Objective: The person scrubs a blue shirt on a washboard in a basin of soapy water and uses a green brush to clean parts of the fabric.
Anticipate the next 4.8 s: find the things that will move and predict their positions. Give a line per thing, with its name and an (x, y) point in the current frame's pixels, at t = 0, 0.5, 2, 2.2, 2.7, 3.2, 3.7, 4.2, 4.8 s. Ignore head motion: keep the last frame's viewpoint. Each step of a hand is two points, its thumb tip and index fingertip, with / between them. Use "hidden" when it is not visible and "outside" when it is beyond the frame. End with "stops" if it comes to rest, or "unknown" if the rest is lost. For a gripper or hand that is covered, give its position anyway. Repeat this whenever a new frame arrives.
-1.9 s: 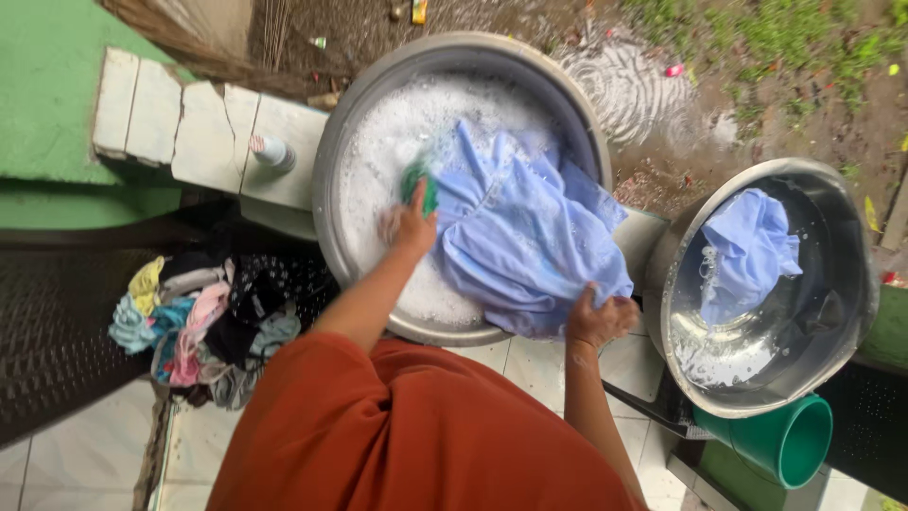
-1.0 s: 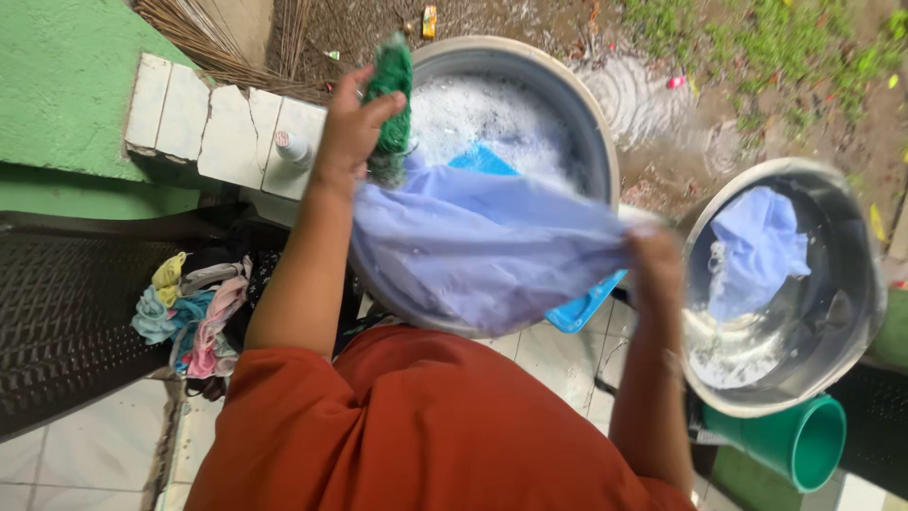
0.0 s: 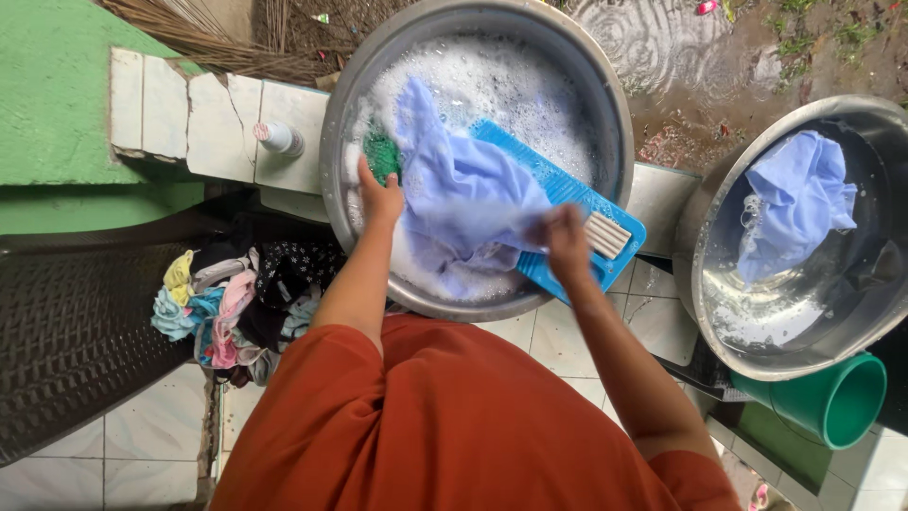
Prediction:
light blue shirt: (468, 192) (473, 171) (508, 224) (493, 206) (520, 213) (539, 221) (542, 221) (534, 219) (507, 189)
green scrubbing brush: (380, 156) (548, 187) (489, 126) (443, 115) (439, 150) (483, 136) (482, 176) (432, 141) (488, 106)
left hand: (392, 175)/(359, 155) (542, 220)/(545, 197) (491, 158)/(473, 173) (443, 91)/(449, 88) (439, 133)/(446, 127) (491, 158)/(457, 138) (488, 208)/(487, 201) (448, 144)/(434, 102) (490, 113)/(493, 76)
right hand: (552, 226)/(548, 224) (585, 253)/(589, 264) (600, 301)/(606, 302) (583, 248)/(603, 226) (603, 194)/(606, 192) (625, 245)/(628, 247) (630, 247)/(638, 253) (670, 233)/(667, 195) (579, 273)/(589, 278)

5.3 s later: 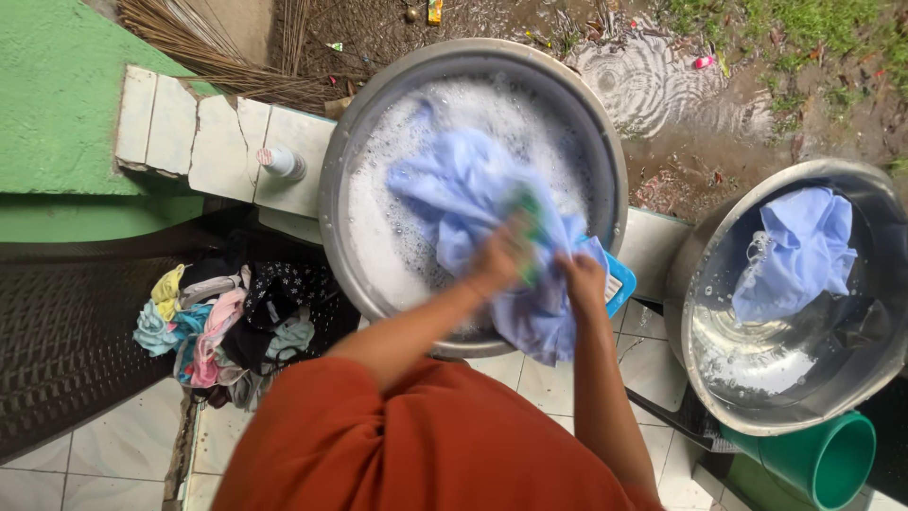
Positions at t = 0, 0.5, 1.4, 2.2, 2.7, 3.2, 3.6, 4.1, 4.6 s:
light blue shirt: (490, 220) (508, 250) (504, 255) (522, 255) (500, 267) (459, 218) (452, 232) (500, 251) (484, 261)
green scrubbing brush: (525, 227) (441, 153) (491, 222) (405, 196) stops
left hand: (540, 252)/(535, 217) (453, 184)/(446, 175) (485, 251)/(475, 247) (585, 294)/(598, 271) (543, 205)/(545, 200) (407, 249)/(400, 237) (418, 274)/(414, 267) (489, 220)/(497, 200) (551, 205)/(542, 198)
right hand: (559, 257)/(558, 265) (562, 316)/(573, 321) (562, 320)/(572, 325) (603, 233)/(580, 222) (569, 217)/(556, 219) (493, 298)/(486, 294) (500, 237)/(511, 220) (634, 201)/(623, 196) (528, 198)/(519, 191)

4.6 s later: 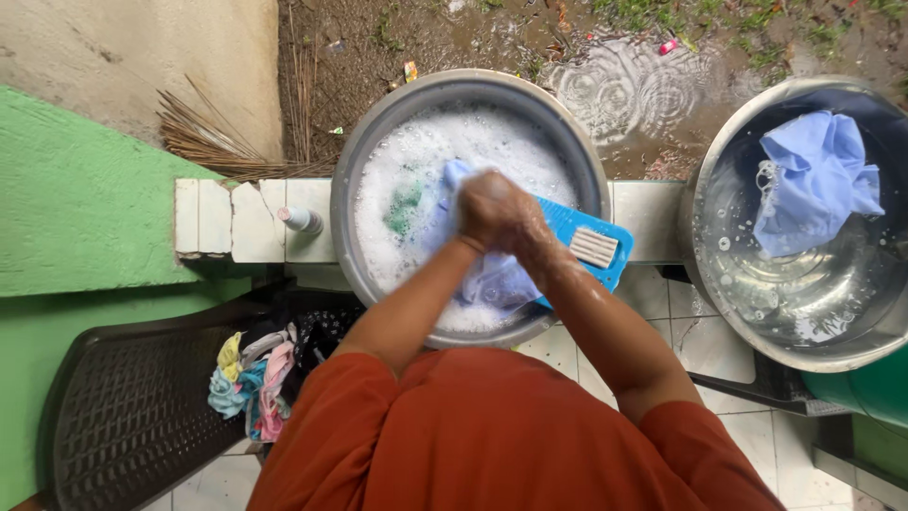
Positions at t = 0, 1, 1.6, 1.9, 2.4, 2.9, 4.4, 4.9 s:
light blue shirt: (482, 248) (427, 200) (443, 230) (475, 209) (499, 63) (464, 198) (459, 205) (466, 261)
left hand: (515, 178)/(506, 175) (365, 117)/(377, 130) (525, 198)/(515, 204) (438, 83)/(433, 107) outside (455, 280)/(446, 275) (422, 226)/(424, 225) (441, 318)/(446, 316)
right hand: (510, 191)/(504, 189) (504, 202)/(491, 190) (493, 190)/(477, 197) (544, 138)/(524, 150) (680, 1)/(648, 39) (528, 270)/(538, 265) (459, 272)/(456, 247) (478, 320)/(483, 301)

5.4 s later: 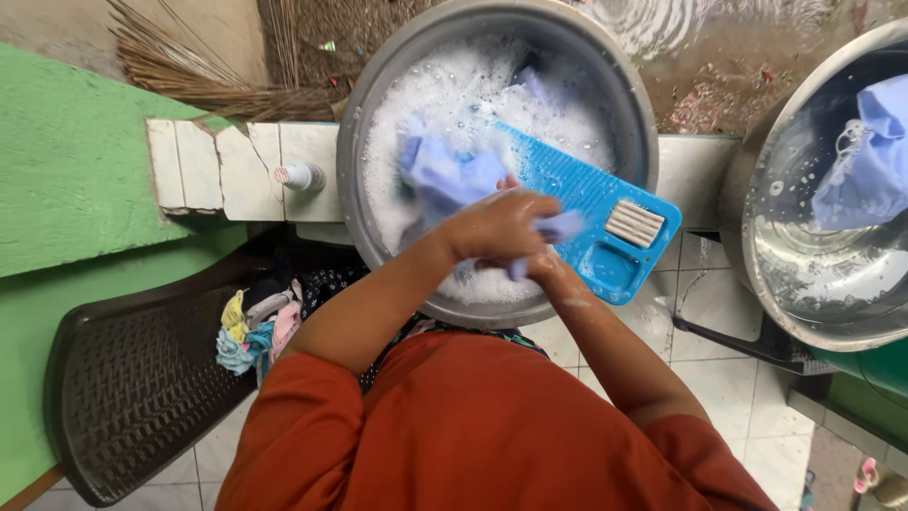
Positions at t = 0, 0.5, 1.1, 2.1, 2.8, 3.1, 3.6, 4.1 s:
light blue shirt: (465, 185) (498, 150) (584, 121) (537, 140) (520, 181) (811, 156) (815, 170) (815, 170)
left hand: (539, 248)/(542, 230) (452, 205)/(416, 135) (608, 148)/(585, 103) (574, 157)/(565, 158) (501, 168)/(492, 159) (480, 256)/(463, 252) (490, 263)/(492, 256) (433, 270)/(425, 236)
right hand: (487, 221)/(500, 183) (556, 150)/(569, 114) (658, 182)/(612, 139) (527, 126)/(519, 135) (589, 165)/(577, 165) (857, 220)/(836, 191) (516, 266)/(511, 266) (544, 237)/(542, 233)

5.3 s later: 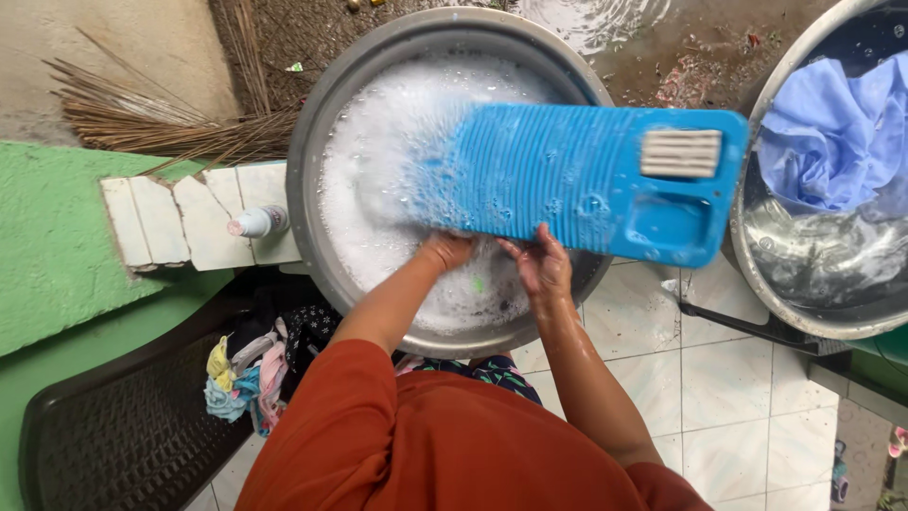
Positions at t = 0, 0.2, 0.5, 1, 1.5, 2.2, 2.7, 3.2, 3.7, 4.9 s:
blue plastic washboard: (575, 177) (578, 150) (576, 141) (574, 181) (578, 214) (595, 324) stops
light blue garment with dark trim: hidden hidden hidden (471, 266) (512, 433) (481, 198) (541, 207) (531, 195) (544, 184) (529, 193)
left hand: (482, 238)/(484, 222) (466, 188)/(462, 175) (458, 225)/(453, 212) (479, 278)/(464, 275) (486, 408)/(491, 397) (446, 229)/(430, 138) (417, 113)/(408, 90) (409, 200)/(391, 187) (400, 181)/(377, 170) (490, 266)/(481, 252)
right hand: (545, 224)/(533, 214) (557, 216)/(544, 201) (559, 210)/(549, 194) (551, 215)/(542, 201) (509, 230)/(488, 227) (574, 180)/(573, 165) (773, 192)/(780, 178) (649, 221)/(638, 225) (662, 205)/(667, 187) (620, 246)/(633, 233)

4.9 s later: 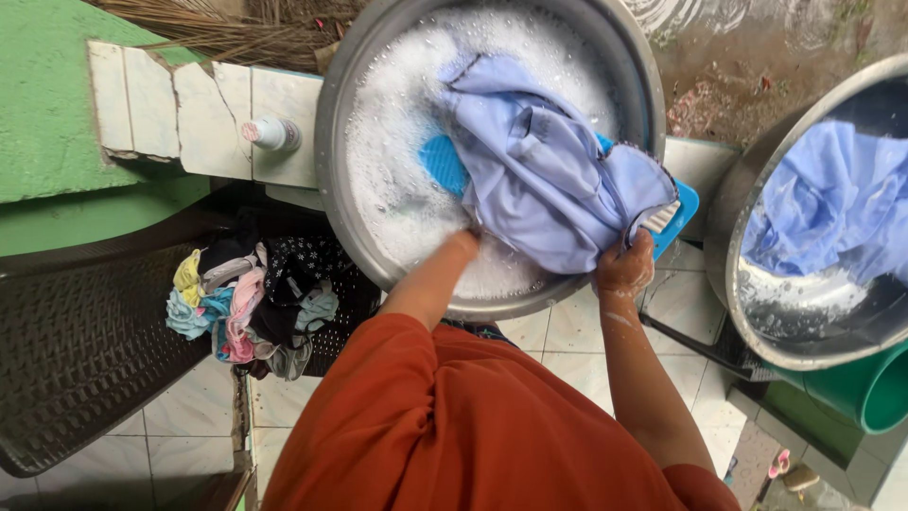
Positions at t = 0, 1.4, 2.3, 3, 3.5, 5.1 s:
green scrubbing brush: hidden hidden (501, 149) (440, 77) (453, 80) (473, 138)
light blue garment with dark trim: (546, 170) (539, 170) (555, 190) (543, 188) (551, 193) (546, 205)
left hand: (485, 238)/(478, 223) (449, 239)/(451, 226) (509, 175)/(487, 120) (479, 113)/(468, 128) (467, 107)/(451, 93) (486, 171)/(467, 161)
right hand: (621, 239)/(636, 229) (610, 240)/(628, 231) (645, 225)/(645, 238) (634, 230)/(634, 246) (635, 232)/(637, 248) (646, 255)/(650, 262)

